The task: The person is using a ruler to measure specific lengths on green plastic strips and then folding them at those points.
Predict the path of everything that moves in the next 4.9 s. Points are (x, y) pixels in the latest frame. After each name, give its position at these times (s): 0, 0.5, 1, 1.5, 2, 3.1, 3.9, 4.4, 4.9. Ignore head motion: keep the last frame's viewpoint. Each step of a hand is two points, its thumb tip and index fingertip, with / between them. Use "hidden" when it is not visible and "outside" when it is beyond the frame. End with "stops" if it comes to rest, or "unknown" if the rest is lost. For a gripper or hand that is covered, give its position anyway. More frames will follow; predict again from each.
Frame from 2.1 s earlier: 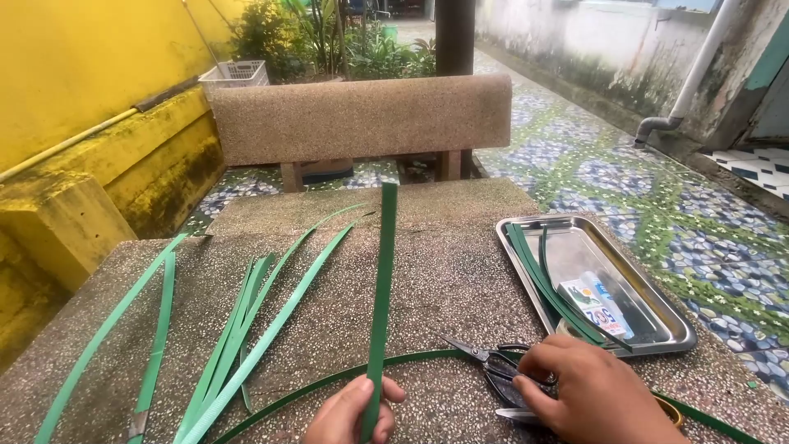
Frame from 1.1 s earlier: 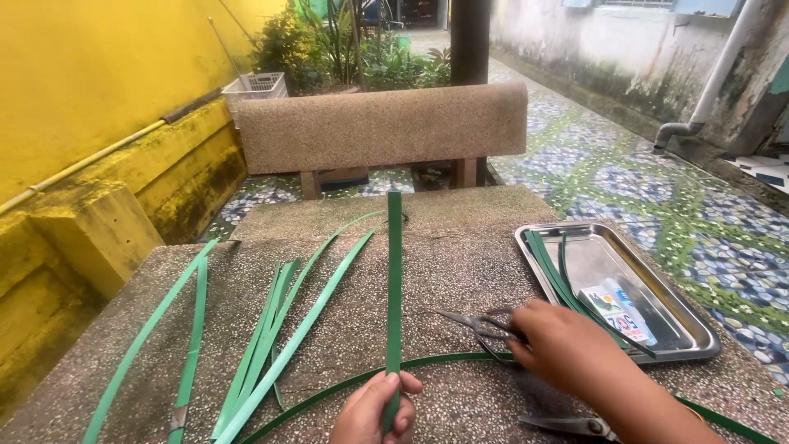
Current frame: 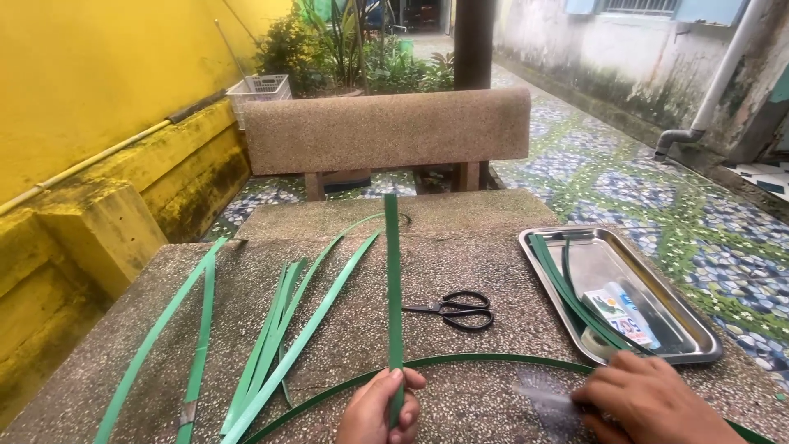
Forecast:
orange-handled scissors: (577, 405) (443, 260) (443, 263) (463, 269) stops
translucent protractor ruler: (544, 393) (544, 393) (544, 393) (544, 393) (541, 389) (520, 408) (488, 418) stops
short green plastic strip: (394, 311) (396, 308) (397, 309) (401, 306) (404, 308) (438, 347) (458, 355) stops
left hand: (398, 371)/(422, 385) (401, 371)/(423, 383) (401, 371)/(425, 385) (404, 370)/(428, 385) (405, 376)/(428, 389) (450, 413)/(459, 394) (467, 431)/(476, 401) stops
right hand: (577, 422)/(571, 407) (442, 261)/(444, 266) (441, 276)/(436, 258) (506, 394)/(537, 387) (522, 414)/(528, 374) (514, 417)/(505, 397) (479, 441)/(469, 420) stops

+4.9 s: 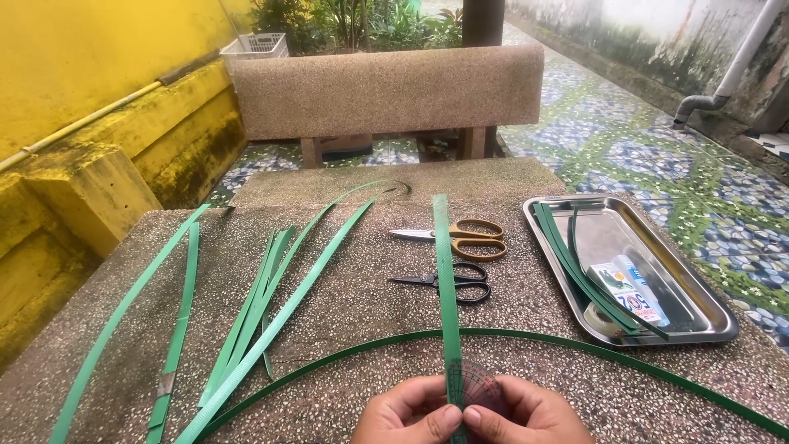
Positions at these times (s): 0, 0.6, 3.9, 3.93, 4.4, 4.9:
translucent protractor ruler: (476, 398) (473, 407) hidden hidden (474, 408) (491, 393)
short green plastic strip: (450, 323) (435, 330) (452, 368) (452, 368) (447, 371) (446, 374)
left hand: (460, 414)/(468, 381) (443, 393)/(455, 377) (447, 371)/(447, 383) stops
right hand: (467, 416)/(456, 399) (461, 426)/(454, 416) unknown

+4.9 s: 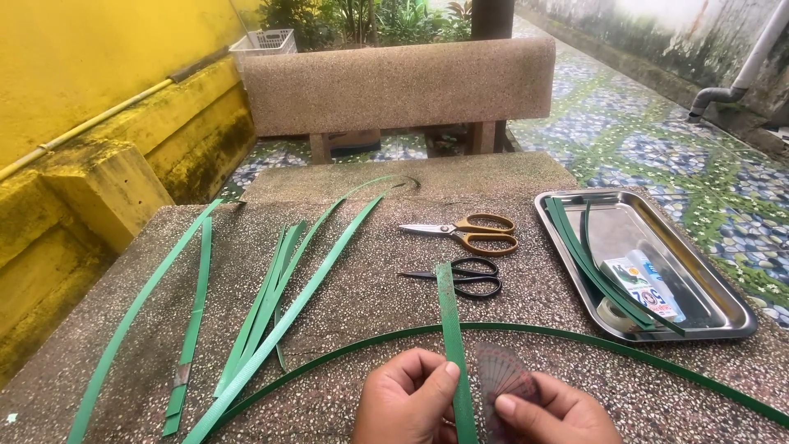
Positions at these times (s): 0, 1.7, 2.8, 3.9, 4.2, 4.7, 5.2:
translucent protractor ruler: (503, 387) (545, 365) (690, 404) stops
short green plastic strip: (457, 368) (489, 400) (481, 396) (485, 398) (487, 398) (482, 398) (491, 412)
left hand: (458, 366)/(455, 381) (484, 413)/(481, 422) (478, 398)/(474, 415) (481, 399)/(478, 414) (486, 401)/(479, 413) (483, 399)/(478, 409) (478, 393)/(476, 393)
right hand: (501, 404)/(487, 382) (539, 375)/(527, 363) (490, 400)/(494, 411) (490, 402)/(497, 413) (490, 402)/(501, 416) (488, 407)/(499, 418) (508, 425)/(511, 439)

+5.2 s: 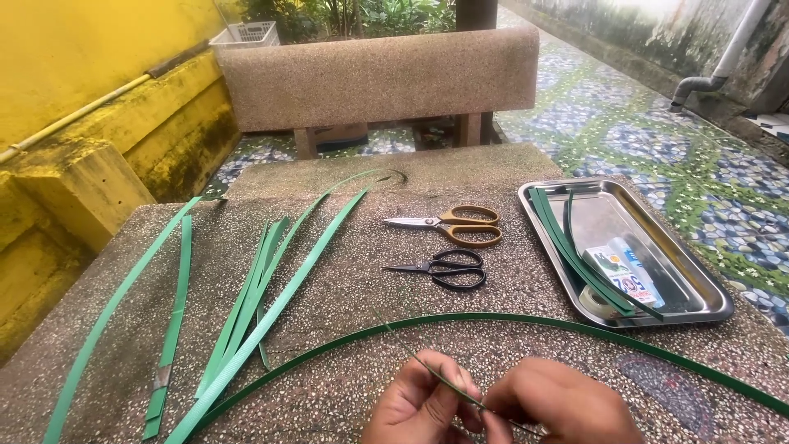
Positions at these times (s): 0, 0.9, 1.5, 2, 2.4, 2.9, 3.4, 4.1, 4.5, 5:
short green plastic strip: (475, 402) (485, 391) (492, 389) stops
short green plastic strip: hidden hidden hidden hidden hidden (264, 294) (261, 301) (331, 248) (443, 322) (454, 316)
long pale green plastic strip: (271, 314) (271, 314) (269, 305) (307, 309) (326, 304) stops
long green strip with curled tip: (287, 241) (287, 241) (287, 241) (287, 241) (287, 241) (258, 231) stops
left hand: (461, 384)/(460, 384) (289, 331)/(291, 319) (272, 336)/(265, 310) (294, 330)/(274, 322) (249, 326)/(233, 318) (225, 312)/(220, 303) (265, 341)/(243, 334) (301, 324)/(307, 318) (449, 375)/(450, 389) (443, 370)/(481, 390)
right hand: (491, 414)/(493, 428) (467, 406)/(469, 394) (478, 387)/(473, 375) (477, 386)/(473, 372) (478, 386)/(474, 372) (482, 384)/(477, 370) (480, 386)/(476, 370) (487, 374)/(478, 360) (571, 333)/(558, 325) (648, 406)/(660, 363)

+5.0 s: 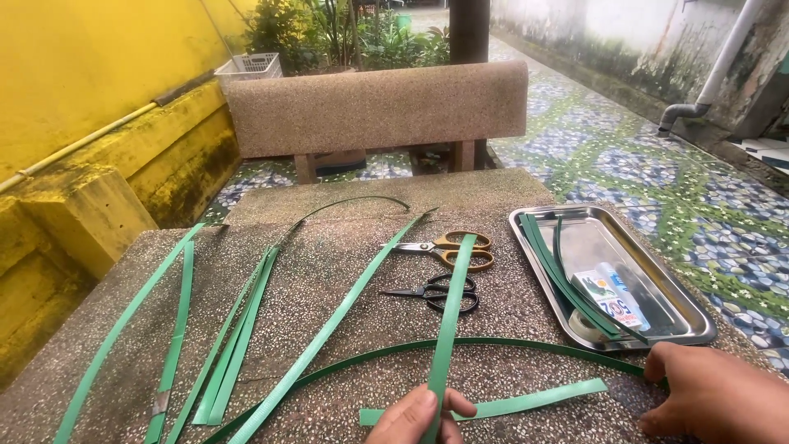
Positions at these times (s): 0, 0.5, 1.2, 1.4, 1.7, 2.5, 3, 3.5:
translucent protractor ruler: (635, 401) (637, 403) (560, 348) (485, 387) (467, 400) (465, 407) stops
short green plastic strip: (446, 339) (421, 347) (427, 345) (428, 348) (431, 345) (437, 348) (438, 343) (442, 344)
left hand: (436, 393)/(473, 411) (449, 401)/(462, 371) (445, 405)/(452, 360) (448, 412)/(450, 360) (445, 409)/(457, 362) (450, 415)/(459, 364) (452, 419)/(464, 371) (454, 420)/(465, 368)
right hand: (638, 427)/(648, 385) (649, 430)/(653, 385) (567, 349)/(562, 343) (489, 392)/(486, 376) (469, 414)/(463, 387) (465, 424)/(456, 395) (464, 423)/(453, 397) (463, 420)/(448, 394)

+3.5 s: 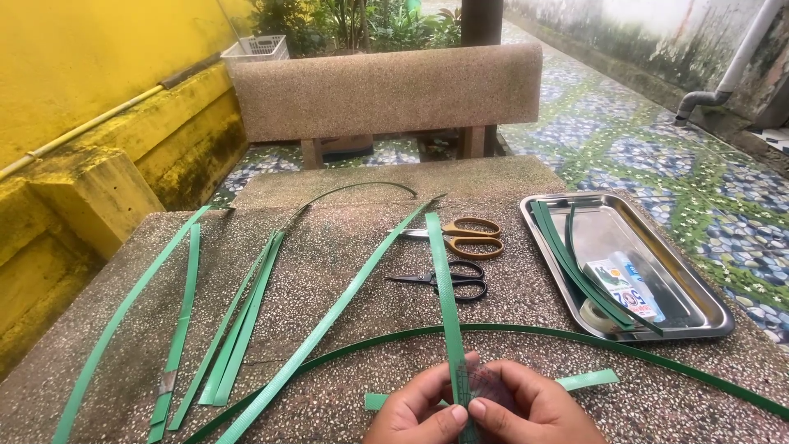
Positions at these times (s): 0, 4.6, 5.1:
translucent protractor ruler: (478, 400) hidden (660, 409)
short green plastic strip: (451, 331) (500, 392) (512, 361)
right hand: (472, 407)/(457, 382) (573, 315)/(531, 337) (485, 395)/(465, 385)

